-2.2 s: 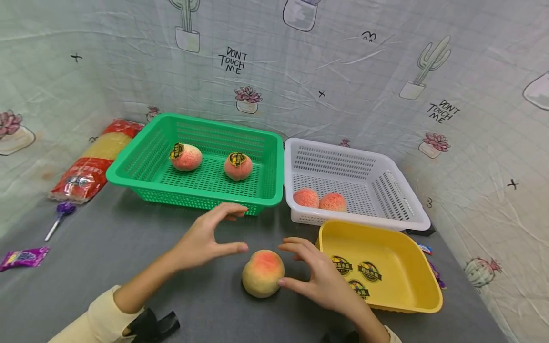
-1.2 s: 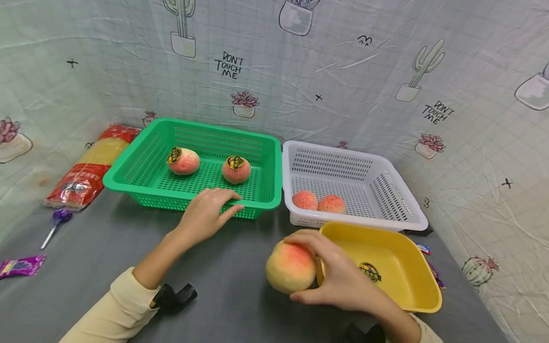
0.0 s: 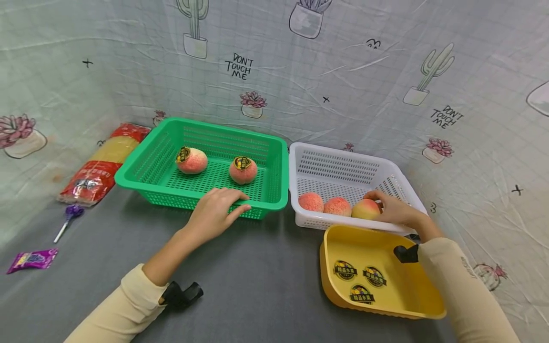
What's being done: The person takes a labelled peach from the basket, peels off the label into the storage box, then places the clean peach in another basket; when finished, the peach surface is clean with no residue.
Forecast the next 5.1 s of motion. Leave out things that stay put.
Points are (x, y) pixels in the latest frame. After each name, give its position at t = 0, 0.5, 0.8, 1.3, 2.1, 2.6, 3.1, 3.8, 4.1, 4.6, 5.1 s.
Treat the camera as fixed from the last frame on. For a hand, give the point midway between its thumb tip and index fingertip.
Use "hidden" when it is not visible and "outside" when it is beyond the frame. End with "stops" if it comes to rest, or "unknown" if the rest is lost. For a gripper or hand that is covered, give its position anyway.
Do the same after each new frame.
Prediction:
pink peach: (244, 171) (244, 171) (244, 171) (244, 171) (244, 171) (237, 174) (235, 179) (246, 169) (273, 220) (278, 271) (278, 274)
black and yellow sticker label: (243, 163) (243, 163) (243, 163) (243, 163) (243, 163) (237, 167) (235, 175) (252, 162) (278, 214) (280, 265) (281, 269)
left hand: (247, 206) (247, 206) (247, 206) (244, 204) (127, 164) (127, 166) (127, 166) (127, 165) (127, 165) (128, 164) (133, 154)
right hand: (363, 212) (361, 211) (357, 192) (289, 160) (235, 165) (235, 171) (231, 179) (244, 171) (266, 221) (273, 274) (275, 278)

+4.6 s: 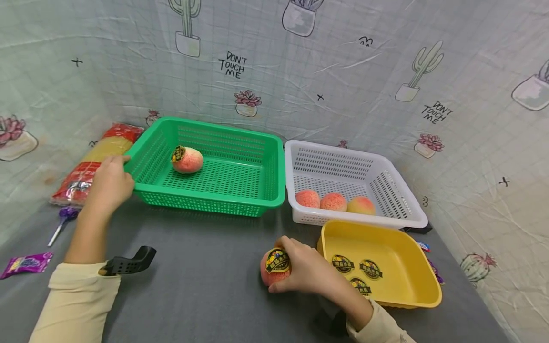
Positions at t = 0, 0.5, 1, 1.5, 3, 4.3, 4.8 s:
black and yellow sticker label: (277, 261) (278, 265) (280, 265) (279, 265) (326, 241) (384, 260) (384, 261)
left hand: (121, 164) (127, 154) (251, 212) (276, 269) (277, 268) unknown
right hand: (271, 271) (272, 274) (282, 276) (286, 263) (335, 243) (394, 261) (354, 246)

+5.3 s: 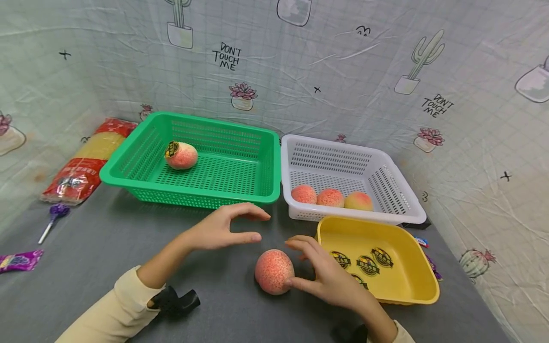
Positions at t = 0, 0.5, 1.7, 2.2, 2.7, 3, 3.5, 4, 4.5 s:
pink peach: (274, 272) (274, 273) (322, 171) (317, 176) (314, 180) stops
left hand: (262, 230) (248, 203) (246, 203) (246, 203) (246, 203) (246, 204) (213, 179) (128, 160) (114, 160)
right hand: (283, 264) (265, 275) (317, 169) (314, 172) (311, 177) (314, 175) (301, 160) (230, 168) (170, 161)

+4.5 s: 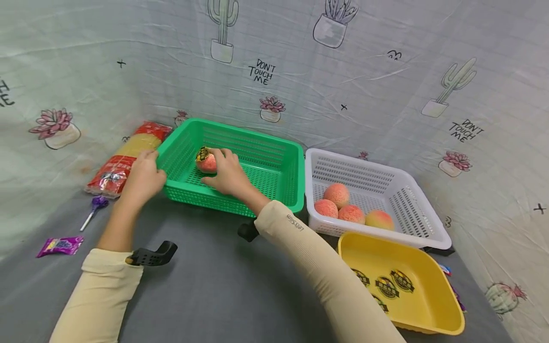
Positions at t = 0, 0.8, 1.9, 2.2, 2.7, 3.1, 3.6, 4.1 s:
pink and cream peach: (208, 161) (206, 161) (210, 172) (216, 174) (228, 162) (250, 185) (279, 262) (288, 278)
black and yellow sticker label: (202, 154) (202, 155) (203, 167) (211, 170) (226, 157) (258, 180) (290, 263) (299, 279)
left hand: (154, 159) (154, 160) (155, 160) (156, 160) (155, 159) (155, 158) (175, 143) (282, 260)
right hand: (203, 164) (203, 161) (207, 165) (211, 169) (223, 160) (247, 184) (274, 261) (280, 277)

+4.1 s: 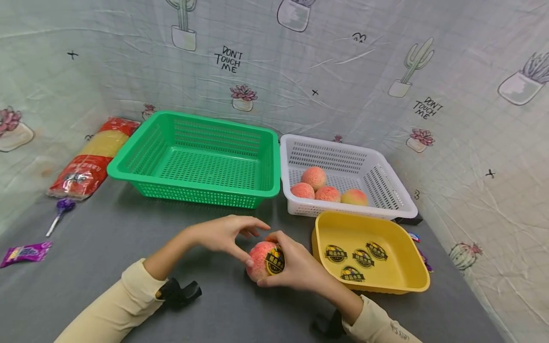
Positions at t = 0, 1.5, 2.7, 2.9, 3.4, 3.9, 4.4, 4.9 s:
pink and cream peach: (265, 262) (277, 268) (279, 270) (279, 269) (279, 267) (278, 268) (277, 271) (329, 202)
black and yellow sticker label: (274, 261) (298, 279) (385, 277) stops
left hand: (259, 245) (278, 262) (279, 264) (278, 263) (276, 256) (248, 198) (242, 195) (241, 196)
right hand: (258, 262) (309, 276) (383, 274) (380, 258) (310, 249) (272, 264) (267, 272) (319, 204)

